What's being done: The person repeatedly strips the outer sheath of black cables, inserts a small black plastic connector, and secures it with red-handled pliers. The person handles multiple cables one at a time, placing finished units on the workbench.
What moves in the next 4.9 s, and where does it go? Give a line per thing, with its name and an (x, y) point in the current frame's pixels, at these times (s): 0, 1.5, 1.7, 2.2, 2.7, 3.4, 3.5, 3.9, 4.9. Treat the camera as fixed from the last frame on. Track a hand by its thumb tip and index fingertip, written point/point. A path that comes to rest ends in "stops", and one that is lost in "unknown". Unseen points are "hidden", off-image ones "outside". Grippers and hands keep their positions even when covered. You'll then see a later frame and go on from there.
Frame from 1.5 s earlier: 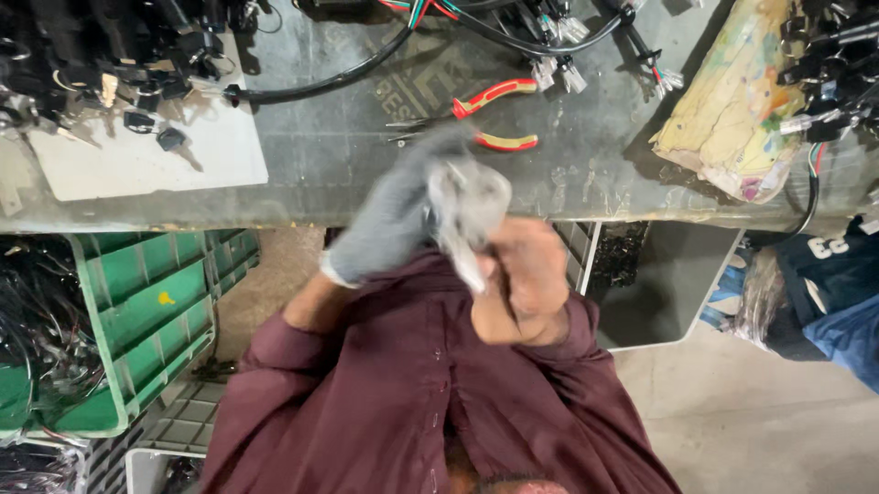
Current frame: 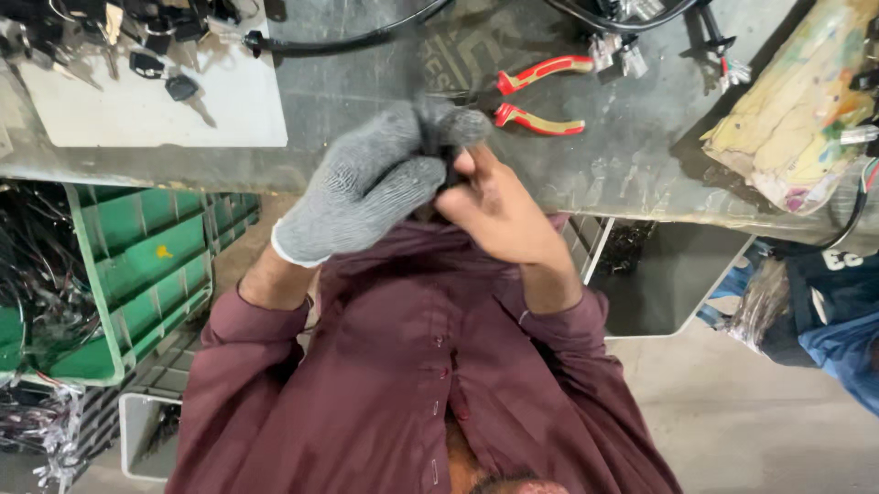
red and yellow needle-nose pliers: (508, 99) (508, 99) (508, 99) (508, 99) (527, 117) (499, 167) (503, 167) (493, 186) (492, 180)
black cable with ignition key switch: (437, 144) (429, 111) (372, 125) (458, 99) (502, 119) (546, 157) (535, 149) (511, 123) (552, 164)
left hand: (438, 175)/(450, 162) (475, 202)/(498, 159) (468, 234)/(491, 202) (449, 180)/(468, 123) (433, 169)/(453, 150) (455, 225)/(464, 132) (458, 227)/(467, 133) (439, 203)/(444, 142) (456, 233)/(458, 164)
right hand: (450, 187)/(452, 127) (478, 192)/(466, 177) (473, 221)/(461, 193) (468, 181)/(482, 138) (493, 135)/(539, 97) (447, 149)/(498, 142) (458, 156)/(495, 141) (477, 180)/(504, 169) (455, 163)/(481, 132)

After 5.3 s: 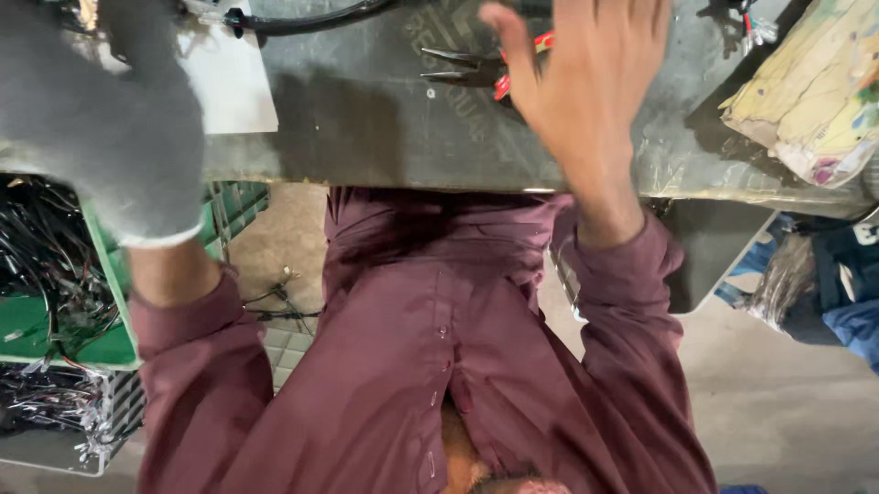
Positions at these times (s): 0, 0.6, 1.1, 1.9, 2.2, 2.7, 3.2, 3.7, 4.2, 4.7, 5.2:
black cable with ignition key switch: (336, 16) (482, 43) (441, 188) (482, 151) (582, 264) (411, 67) (316, 120) (401, 106) (366, 94) (396, 79) (416, 53)
left hand: (249, 68)/(169, 5) (465, 99)/outside (437, 108)/(447, 75) (519, 275)/(531, 228) (533, 288)/(539, 268) (408, 115)/(440, 80) (433, 154)/(413, 122) (450, 155)/(439, 97) (445, 181)/(465, 117) (442, 169)/(449, 150) (401, 150)/(418, 112)

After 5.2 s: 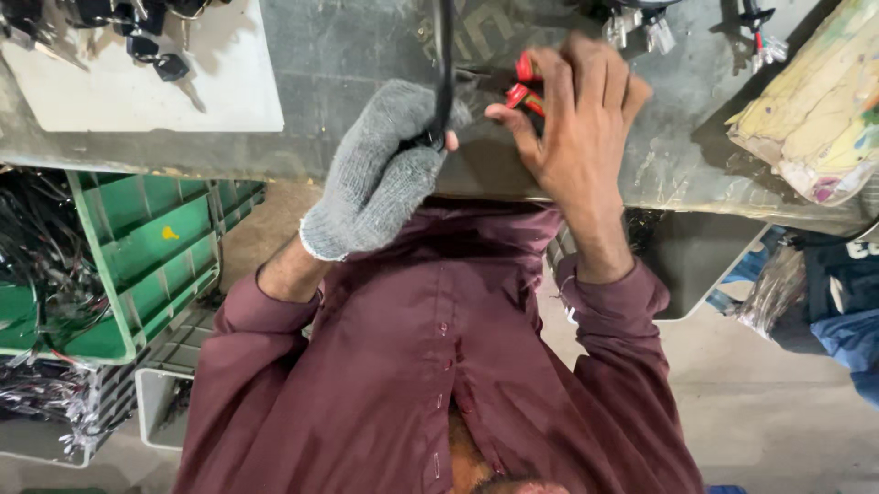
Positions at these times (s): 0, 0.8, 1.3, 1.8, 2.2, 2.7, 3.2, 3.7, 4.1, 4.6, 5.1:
red and yellow needle-nose pliers: (522, 82) (504, 147) (494, 155) (490, 171) (498, 143) (510, 98) (522, 84) stops
black cable with ignition key switch: (444, 62) (526, 98) (488, 80) (507, 91) (571, 147) (190, 45) hidden hidden hidden hidden hidden
black cable with ignition key switch: hidden hidden hidden hidden hidden hidden hidden (454, 94) (345, 203) (334, 113) (570, 266)
left hand: (421, 155)/(441, 119) (447, 169)/(465, 111) (471, 189)/(435, 96) (439, 177)/(446, 116) (474, 249)/(494, 150) (277, 103)/(207, 36) (414, 101)/(377, 6) (457, 210)/(473, 181) (459, 158)/(477, 109) (387, 153)/(397, 102) (535, 283)/(539, 242)
right hand: (490, 120)/(543, 53) (458, 120)/(502, 120) (476, 161)/(491, 133) (464, 176)/(492, 149) (457, 161)/(487, 144) (458, 120)/(521, 60) (662, 54)/(674, 41) (553, 112)/(531, 73) (432, 241)/(418, 183) (448, 174)/(475, 144) outside/(764, 344)

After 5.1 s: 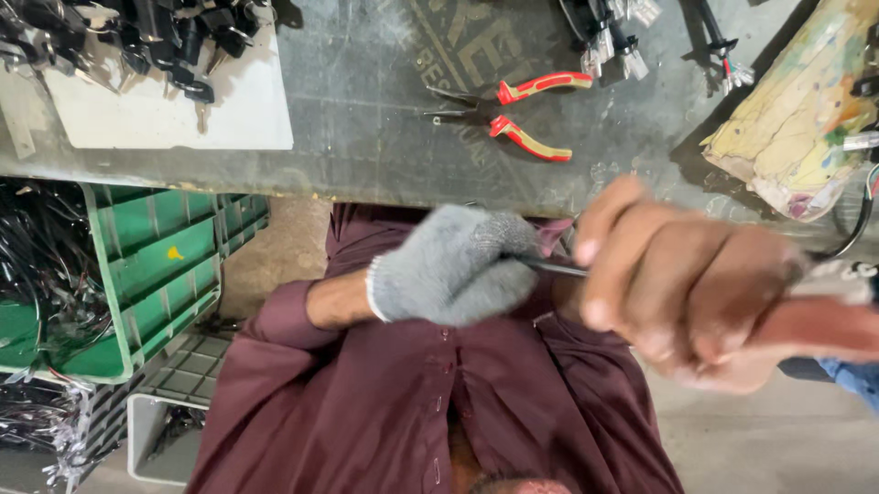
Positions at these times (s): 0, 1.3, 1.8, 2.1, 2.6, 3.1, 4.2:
red and yellow needle-nose pliers: (505, 110) (505, 110) (505, 110) (505, 110) (505, 110) (524, 175) (491, 184)
black cable with ignition key switch: (556, 268) (384, 123) (403, 110) (360, 218) (379, 67) (536, 125) (508, 110)
left hand: (526, 287)/(529, 248) (465, 182)/(456, 127) (465, 197)/(485, 155) (456, 250)/(470, 223) (400, 126)/(410, 92) (450, 206)/(472, 158) (438, 202)/(446, 140)
right hand: (867, 308)/(731, 331) (481, 184)/(480, 146) (471, 195)/(460, 189) (469, 254)/(442, 223) (437, 188)/(495, 100) (477, 180)/(503, 139) (474, 185)/(494, 166)

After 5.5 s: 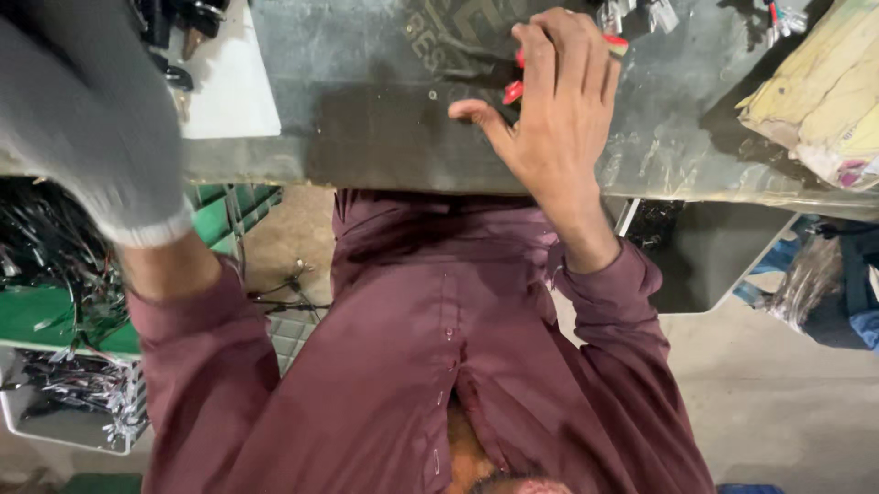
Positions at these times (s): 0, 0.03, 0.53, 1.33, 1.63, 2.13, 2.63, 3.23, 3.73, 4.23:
red and yellow needle-nose pliers: (518, 75) (512, 74) (537, 67) stops
black cable with ignition key switch: hidden hidden outside (589, 101) (600, 218) (536, 115) (498, 202) (519, 251) (415, 188) (346, 147)
right hand: (456, 108)/(522, 34) (459, 108)/(522, 31) (492, 93)/(579, 28) (655, 113)/(556, 126) (612, 244)/(519, 235) (529, 128)/(513, 111) (453, 255)/(444, 220) (569, 250)/(526, 180) (847, 124)/(776, 73) (466, 131)/(477, 92)

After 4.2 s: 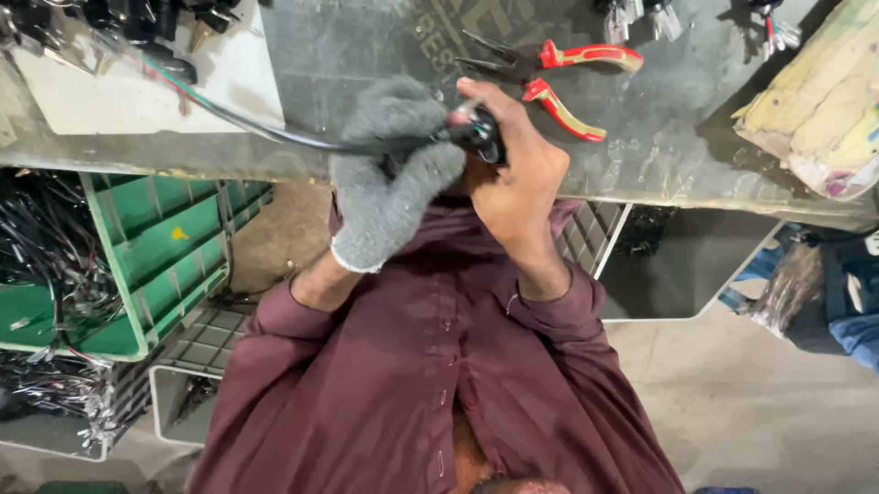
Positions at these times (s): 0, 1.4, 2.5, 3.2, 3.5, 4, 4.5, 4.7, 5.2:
red and yellow needle-nose pliers: (544, 73) (544, 73) (544, 73) (544, 73) (538, 87) (504, 133) (498, 150) (482, 150) (487, 159)
black cable with ignition key switch: (350, 145) (320, 155) (363, 115) (418, 58) (444, 69) (513, 102) (507, 100) (471, 85) (493, 79)
left hand: (455, 151)/(444, 113) (448, 157)/(437, 129) (460, 192)/(480, 149) (427, 131)/(428, 70) (420, 150)/(430, 108) (434, 180)/(442, 111) (457, 217)/(443, 110) (453, 189)/(428, 103) (425, 179)/(423, 117)
right hand: (468, 134)/(481, 95) (446, 167)/(460, 121) (461, 182)/(443, 182) (442, 185)/(485, 109) (504, 111)/(561, 46) (481, 142)/(492, 113) (440, 150)/(485, 124) (462, 159)/(479, 124) (477, 166)/(496, 142)

